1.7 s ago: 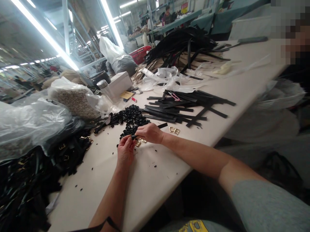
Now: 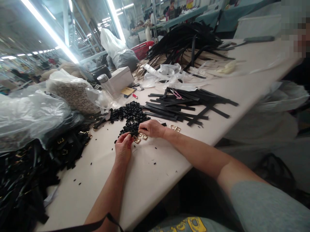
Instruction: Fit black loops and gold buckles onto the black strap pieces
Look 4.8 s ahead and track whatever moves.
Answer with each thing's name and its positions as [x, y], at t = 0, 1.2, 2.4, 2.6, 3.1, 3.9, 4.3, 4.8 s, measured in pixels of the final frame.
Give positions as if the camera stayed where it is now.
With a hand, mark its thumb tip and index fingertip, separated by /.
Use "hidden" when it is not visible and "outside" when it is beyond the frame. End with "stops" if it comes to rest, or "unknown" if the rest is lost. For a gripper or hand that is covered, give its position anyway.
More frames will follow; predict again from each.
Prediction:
black strap piece: [152, 128] [145, 129] [239, 186] [212, 160] [143, 131] [141, 135] [138, 137] [148, 141]
gold buckle: hidden hidden hidden hidden [128, 139] [127, 137] [130, 138] [135, 139]
left hand: [131, 134]/[129, 134] [132, 133]/[132, 134] [144, 137]/[144, 137] [144, 135]/[144, 136] [125, 137]/[125, 136] [122, 136]/[123, 135] [126, 136]/[127, 135] [133, 139]/[133, 139]
right hand: [138, 132]/[140, 132] [142, 129]/[141, 130] [238, 187]/[233, 185] [213, 162]/[208, 163] [139, 136]/[141, 138] [136, 136]/[137, 138] [130, 142]/[133, 140] [133, 137]/[136, 141]

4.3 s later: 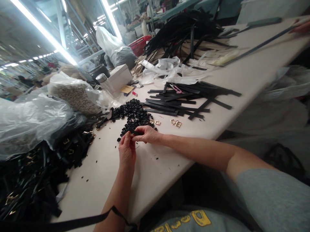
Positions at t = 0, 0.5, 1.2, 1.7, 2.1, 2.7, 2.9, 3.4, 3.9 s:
black strap piece: [139, 133] [149, 137] [142, 133] [142, 135] stops
left hand: [128, 133]/[129, 133] [134, 136]/[135, 136] [128, 134]/[128, 135] [130, 134]/[129, 135] [134, 135]/[134, 136] [131, 134]/[130, 135] [133, 134]/[130, 133] [135, 134]/[132, 133] [134, 134]/[129, 134]
right hand: [132, 139]/[135, 136] [134, 134]/[138, 138] [138, 135]/[139, 136] [140, 136]/[139, 139] [138, 135]/[137, 138] [141, 138]/[141, 141] [141, 138]/[139, 141] [140, 139]/[140, 142] [137, 136]/[140, 141]

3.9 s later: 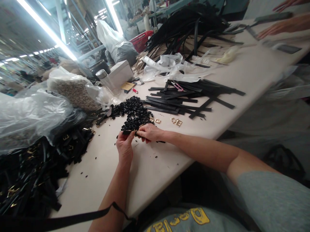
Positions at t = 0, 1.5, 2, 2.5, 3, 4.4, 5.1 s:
black strap piece: [142, 135] [138, 133] [146, 139] [146, 138] [147, 137] [138, 133] [133, 135]

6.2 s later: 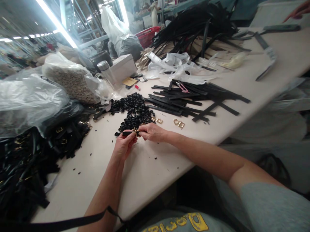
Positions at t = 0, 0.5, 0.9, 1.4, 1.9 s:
black strap piece: [131, 133] [136, 131] [140, 138] [137, 137] [136, 123]
left hand: [135, 133]/[132, 132] [128, 131]/[134, 131] [138, 136]/[137, 128] [137, 136]/[135, 135] [132, 132]/[132, 132]
right hand: [139, 134]/[140, 138] [139, 130]/[142, 133] [140, 135]/[141, 138] [139, 131]/[146, 136] [139, 126]/[141, 126]

